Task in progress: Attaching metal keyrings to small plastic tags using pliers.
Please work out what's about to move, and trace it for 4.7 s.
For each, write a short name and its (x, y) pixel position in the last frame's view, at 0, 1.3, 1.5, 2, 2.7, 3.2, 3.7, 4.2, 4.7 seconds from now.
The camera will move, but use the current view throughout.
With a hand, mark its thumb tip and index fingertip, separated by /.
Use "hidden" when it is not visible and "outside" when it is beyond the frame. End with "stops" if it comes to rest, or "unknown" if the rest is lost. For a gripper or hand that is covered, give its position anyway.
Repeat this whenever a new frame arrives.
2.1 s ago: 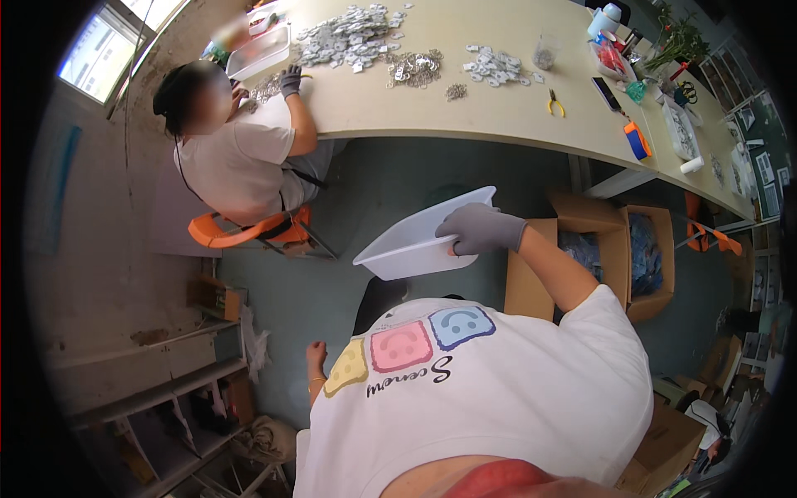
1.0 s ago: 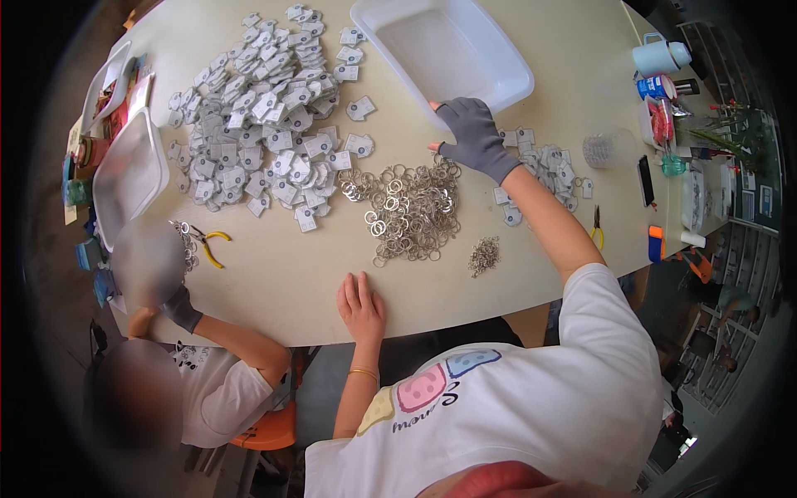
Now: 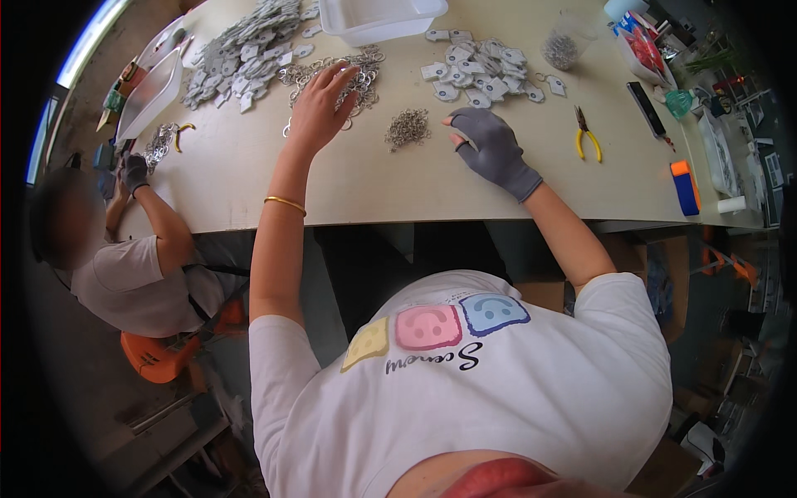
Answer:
metal keyring with short chain: hidden hidden hidden hidden (374, 81) (405, 96) (398, 129) (400, 158) hidden
left hand: (354, 91)/(357, 68) (433, 96)/(443, 89) (453, 92)/(462, 87) (354, 106)/(355, 94) (366, 69)/(372, 74) (399, 86)/(402, 85) (397, 119)/(409, 116) (420, 162)/(421, 160) (421, 148)/(421, 150)
right hand: (458, 135)/(452, 125) (462, 130)/(462, 129) (480, 132)/(478, 131) (470, 141)/(473, 137) (477, 130)/(480, 124) (420, 127)/(414, 125) (431, 135)/(429, 126) (433, 163)/(437, 167) (468, 142)/(476, 140)

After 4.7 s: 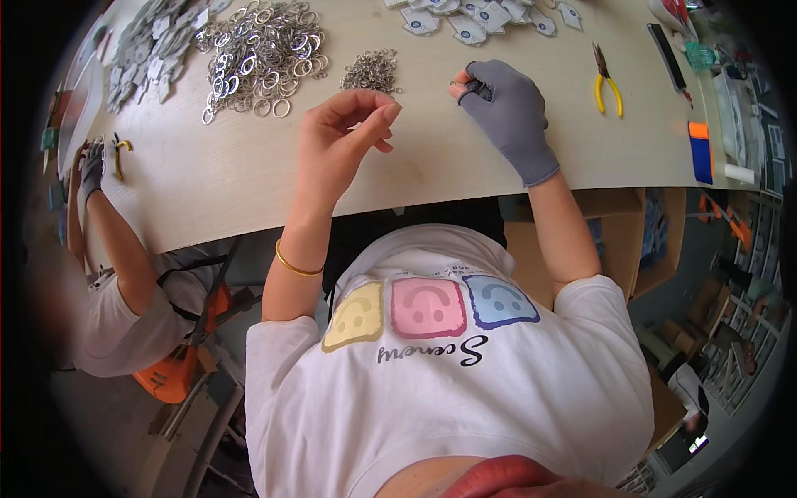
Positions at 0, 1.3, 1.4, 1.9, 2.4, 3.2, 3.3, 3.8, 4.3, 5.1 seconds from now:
metal keyring with short chain: hidden hidden hidden (359, 132) (367, 142) (360, 139) (359, 138) (354, 135) (350, 138) (365, 148)
small metal jump ring: (452, 85) (406, 105) (398, 111) (397, 110) (400, 115) (415, 107) (419, 117) (400, 122) (410, 135) (421, 140)
left hand: (393, 108)/(393, 108) (383, 101)/(389, 97) (386, 106)/(390, 99) (391, 120)/(388, 112) (387, 126)/(391, 114) (381, 128)/(378, 115) (368, 121)/(372, 110) (385, 130)/(377, 105) (376, 128)/(363, 119) (400, 139)/(389, 118)
right hand: (459, 87)/(469, 82) (414, 107)/(422, 91) (413, 109)/(427, 87) (413, 113)/(413, 94) (413, 119)/(408, 84) (430, 110)/(437, 102) (429, 113)/(436, 105) (411, 127)/(421, 121) (414, 141)/(430, 125) (426, 150)/(436, 128)

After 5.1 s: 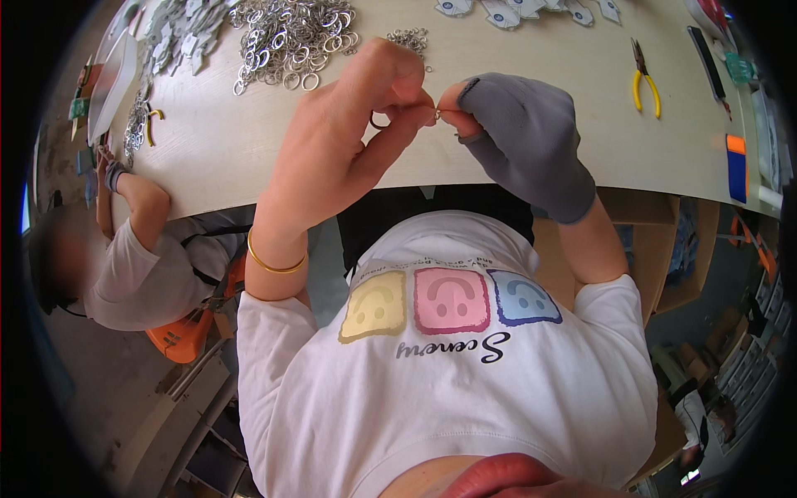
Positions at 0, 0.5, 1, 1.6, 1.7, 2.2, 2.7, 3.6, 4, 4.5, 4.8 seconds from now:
metal keyring with short chain: (381, 118) (392, 123) hidden hidden hidden hidden hidden (376, 136) (379, 140) (385, 136) (373, 137)
small metal jump ring: (438, 113) (449, 99) (436, 94) (424, 90) (422, 86) (410, 79) (412, 79) (427, 115) (427, 118) stops
yellow-handled pliers: (643, 76) (643, 76) (643, 76) (639, 75) (640, 84) (561, 28) (541, 43) (478, 97) (475, 98) (476, 94) (489, 110)
small shirt-shaped plastic tag: hidden hidden hidden hidden hidden hidden (489, 66) (457, 127) (457, 136) (466, 141) (457, 141)
left hand: (419, 113)/(406, 89) (420, 112)/(415, 84) (444, 108)/(445, 119) (416, 96)/(415, 97) (413, 92)/(412, 93) (396, 85)/(399, 85) (402, 89)/(405, 86) (410, 125)/(410, 118) (404, 125)/(407, 120) (415, 127)/(412, 125) (410, 134)/(414, 125)
right hand: (448, 127)/(457, 104) (459, 110)/(472, 96) (469, 122)/(480, 116) (623, 74)/(654, 73) (626, 84)/(650, 84) (554, 30)/(557, 6) (498, 52)/(496, 21) (461, 117)/(462, 97) (452, 125)/(451, 113) (457, 122)/(442, 117) (455, 135)/(448, 113)

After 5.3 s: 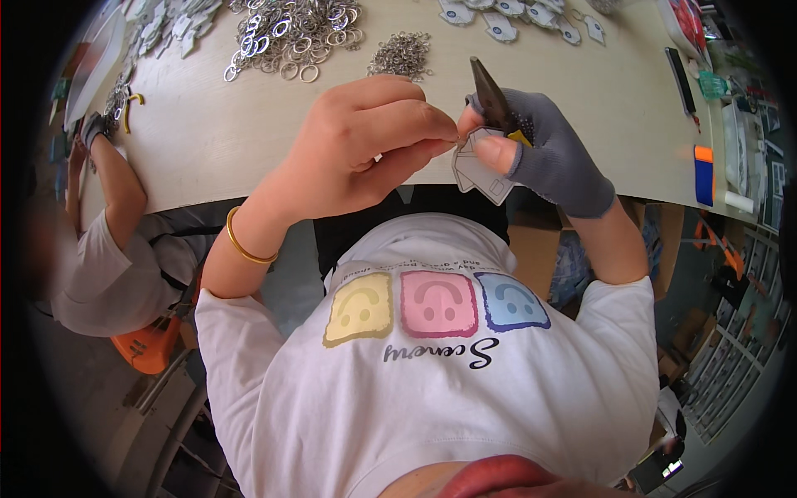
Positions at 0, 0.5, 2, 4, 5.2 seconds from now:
small metal jump ring: (457, 142) (453, 117) (443, 121) (442, 87) (453, 109)
yellow-handled pliers: (501, 112) (519, 106) (513, 125) (512, 125) (528, 114)
small shirt-shaped plastic tag: (483, 166) (480, 147) (467, 152) (467, 116) (482, 126)
left hand: (426, 142)/(443, 133) (434, 131)/(441, 121) (433, 133)/(435, 120) (435, 100)/(434, 95) (428, 118)/(428, 114)
right hand: (473, 146)/(455, 135) (480, 133)/(463, 116) (475, 140)/(452, 110) (449, 142)/(470, 91) (487, 124)/(476, 102)

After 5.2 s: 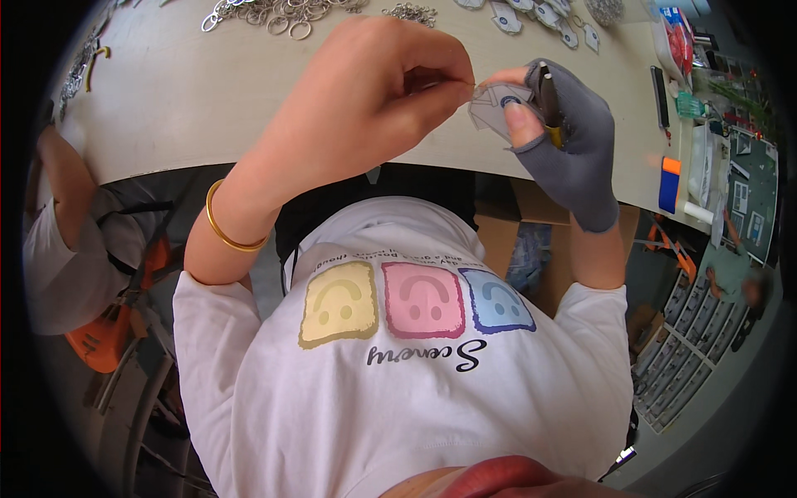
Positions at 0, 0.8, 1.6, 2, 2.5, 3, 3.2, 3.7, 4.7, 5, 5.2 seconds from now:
small metal jump ring: (477, 87) (471, 60) (452, 85) (463, 81) (461, 79) (457, 81) (460, 77) (459, 79) (465, 71) stops
yellow-handled pliers: (550, 106) (530, 73) (496, 103) (514, 99) (500, 95) (505, 102) (503, 94) (501, 94) (506, 88) stops
small shirt-shaped plastic tag: (501, 110) (487, 93) (462, 108) (473, 106) (468, 101) (457, 104) (457, 102) (458, 103) (469, 100) (474, 99) (477, 96)
left hand: (448, 91)/(447, 87) (453, 75)/(461, 67) (445, 95)/(448, 84) (448, 91)/(463, 85) (449, 88)/(458, 77) (449, 86)/(451, 82) (452, 82)/(452, 78) (449, 85)/(456, 78) (455, 77)/(461, 71) (457, 82)/(462, 72) (455, 74)/(462, 67)
right hand: (507, 109)/(498, 84) (499, 81)/(482, 66) (469, 108)/(457, 107) (485, 102)/(472, 104) (473, 99)/(461, 96) (486, 108)/(513, 93) (491, 105)/(521, 91) (492, 107)/(523, 93) (495, 102)/(528, 89) (495, 101)/(526, 86) (498, 96)/(529, 82)

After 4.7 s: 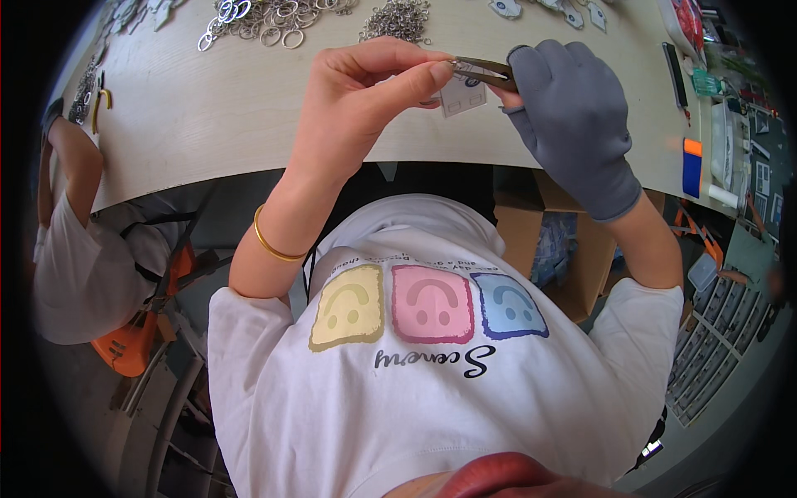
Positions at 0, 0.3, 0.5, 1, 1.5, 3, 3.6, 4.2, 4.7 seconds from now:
metal keyring with short chain: hidden (437, 100) (437, 97) (438, 97) (431, 94) (415, 100) (413, 75) (414, 82) (413, 87)
small metal jump ring: (455, 63) (458, 64) (458, 60) (457, 61) (451, 59) (431, 74) (418, 41) (421, 47) (419, 48)
yellow-handled pliers: (504, 76) (505, 77) (509, 75) (505, 72) (499, 71) (462, 22) (473, 58) (472, 61) (471, 65)
small shirt-shaped plastic tag: (462, 93) (468, 92) (470, 89) (469, 89) (464, 87) (450, 58) (436, 14) (442, 16) (449, 18)
left hand: (444, 72)/(451, 64) (447, 76)/(453, 64) (444, 68)/(452, 59) (443, 70)/(452, 58) (439, 68)/(448, 55) (414, 81)/(424, 75) (397, 47)/(417, 42) (397, 51)/(418, 48) (403, 55)/(420, 48)
right hand: (495, 92)/(528, 75) (495, 91)/(525, 73) (498, 86)/(528, 67) (502, 90)/(529, 70) (497, 87)/(518, 67) (458, 55)/(445, 22) (477, 72)/(473, 34) (479, 77)/(475, 43) (477, 82)/(485, 61)

